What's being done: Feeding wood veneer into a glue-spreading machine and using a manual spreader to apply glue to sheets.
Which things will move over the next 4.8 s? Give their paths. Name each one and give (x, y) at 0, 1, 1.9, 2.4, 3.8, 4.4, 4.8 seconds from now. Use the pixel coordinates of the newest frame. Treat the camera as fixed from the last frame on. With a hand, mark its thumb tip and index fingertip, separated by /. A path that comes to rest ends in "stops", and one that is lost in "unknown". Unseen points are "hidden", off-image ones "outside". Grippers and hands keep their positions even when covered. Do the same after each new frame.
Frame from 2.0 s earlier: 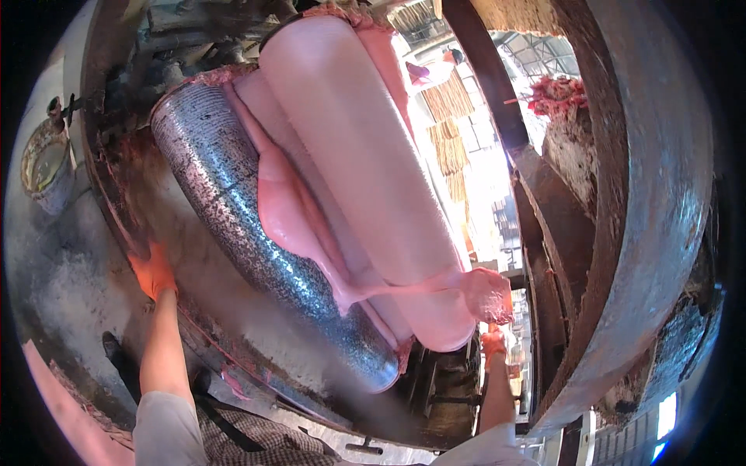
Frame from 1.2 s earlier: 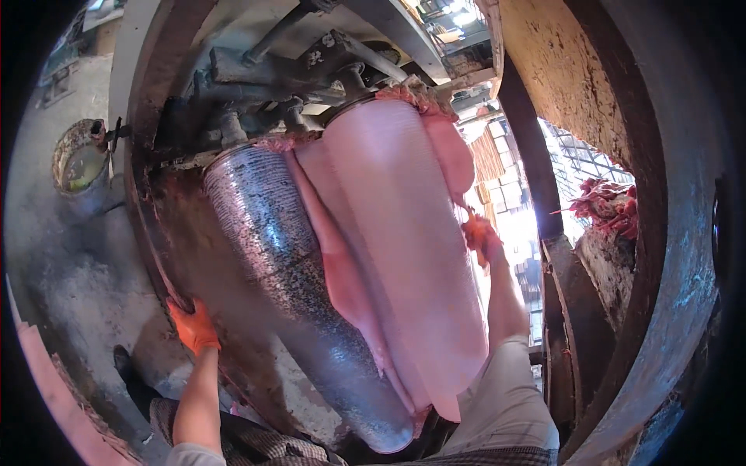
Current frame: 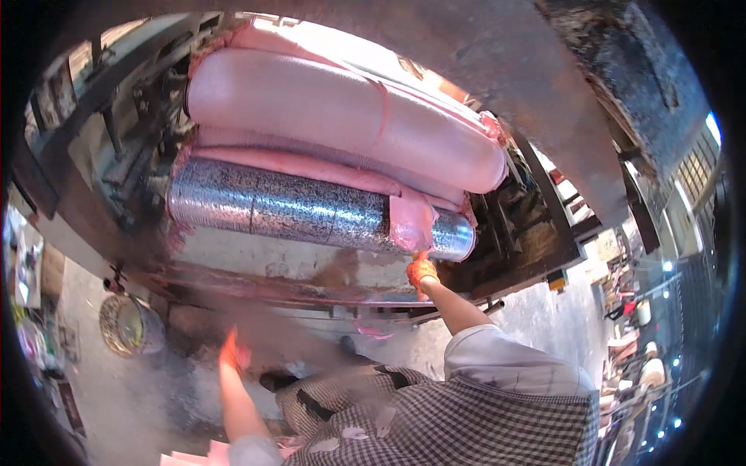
glue scoop with wooden handle: (411, 225) (379, 207) (373, 242) (287, 216) (295, 263) (237, 270) hidden
left hand: (231, 327)/(242, 340) (225, 400)/(227, 405) (178, 425)/(186, 431) (144, 450)/(152, 456) (243, 325)/(237, 327) (186, 278)/(193, 291) (192, 292)/(196, 277)
right hand: (410, 280)/(416, 275) (394, 222)/(397, 219) (376, 278)/(376, 282) (274, 258)/(288, 251) (276, 285)/(261, 298) (235, 309)/(251, 320) (267, 378)/(279, 390)

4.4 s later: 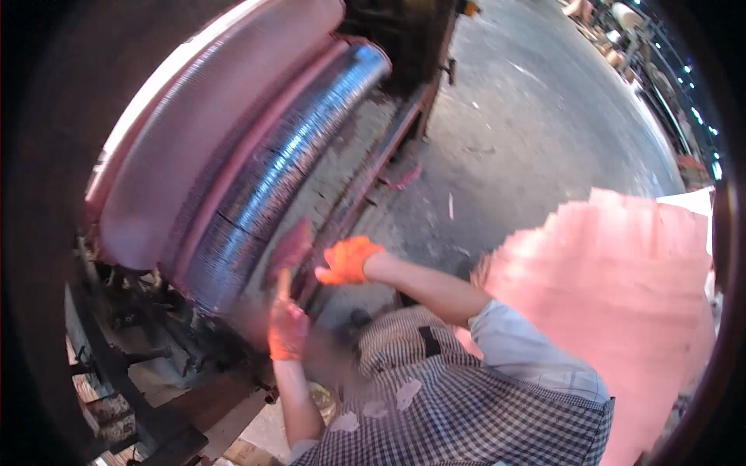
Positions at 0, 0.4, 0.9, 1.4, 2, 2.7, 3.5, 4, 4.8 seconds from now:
pink glue-coated veneer sheet: hidden hidden hidden hidden (555, 378) (379, 211) (421, 218) (624, 319) (613, 347)
left hand: (277, 303)/(290, 302) (290, 305)/(280, 294) (533, 429)/(527, 410) outside outside (309, 279)/(310, 275) (393, 250)/(394, 243) (579, 383)/(601, 359) (275, 294)/(270, 291)
right hand: (320, 274)/(337, 264) (390, 283)/(406, 279) (456, 364)/(461, 364) (480, 387)/(476, 396) (469, 387)/(471, 403) (466, 357)/(462, 363) (418, 323)/(444, 306) (633, 388)/(635, 392) (504, 332)/(507, 333)

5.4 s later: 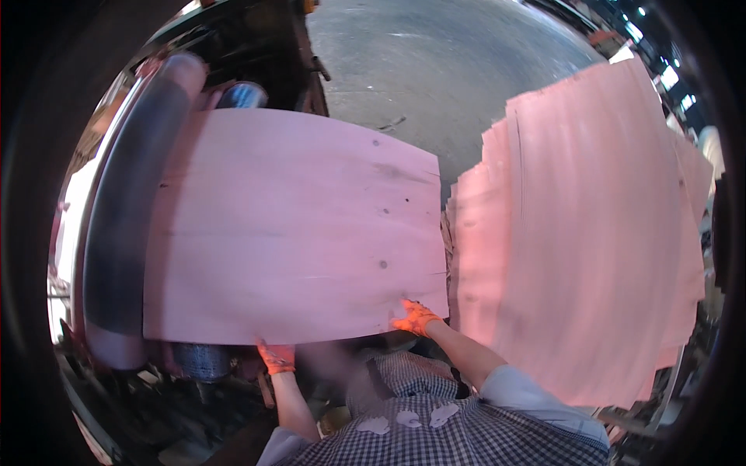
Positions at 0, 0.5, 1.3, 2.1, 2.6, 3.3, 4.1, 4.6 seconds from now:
pink glue-coated veneer sheet: (297, 227) (478, 136) (587, 250) (483, 247) stops
pink glue-coated veneer sheet: hidden (319, 233) (328, 233) (278, 241) (608, 143) (606, 230) (584, 218) (584, 218)
pink glue-coated veneer sheet: hidden hidden hidden hidden (328, 204) (292, 213) (279, 231) (403, 140)
left hand: (255, 332)/(267, 317) (499, 217)/(488, 216) (292, 298)/(268, 284) (250, 335)/(262, 320) (583, 218)/(577, 188) (260, 320)/(247, 308) (245, 331)/(254, 318) (436, 225)/(436, 210)
right hand: (395, 323)/(405, 302) (433, 284)/(442, 274) (467, 339)/(464, 344) (392, 316)/(401, 288) (529, 272)/(540, 276) (573, 235)/(576, 239) (398, 311)/(407, 295) (423, 289)/(432, 279)

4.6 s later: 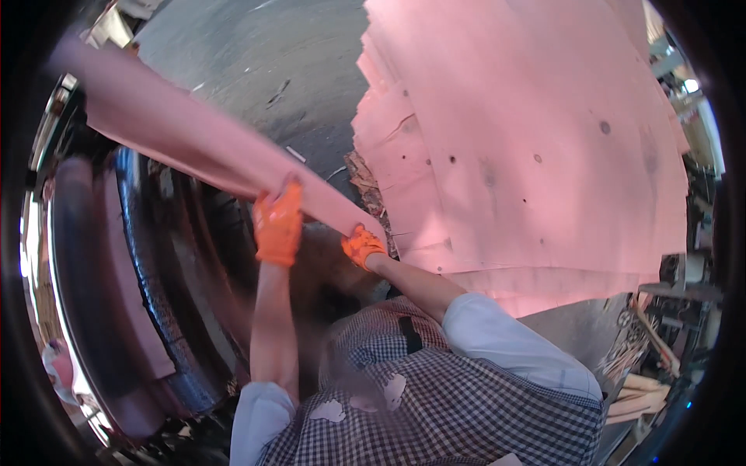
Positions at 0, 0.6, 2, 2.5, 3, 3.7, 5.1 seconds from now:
pink glue-coated veneer sheet: (210, 146) (515, 143) (386, 177) (386, 177) (386, 177) (386, 177) hidden
pink glue-coated veneer sheet: (131, 285) (131, 285) (151, 129) (592, 131) (522, 106) (495, 103) hidden
pink glue-coated veneer sheet: hidden hidden hidden (112, 280) (112, 280) (188, 274) (532, 125)
left hand: (295, 197)/(292, 180) (377, 228)/(357, 189) (323, 181)/(311, 158) (366, 254)/(368, 220) unknown
right hand: (345, 249)/(353, 235) (458, 255)/(455, 262) (345, 257)/(360, 243) (599, 144)/(613, 127) (497, 157)/(503, 157) (346, 282)/(349, 263) (461, 348)/(456, 350)

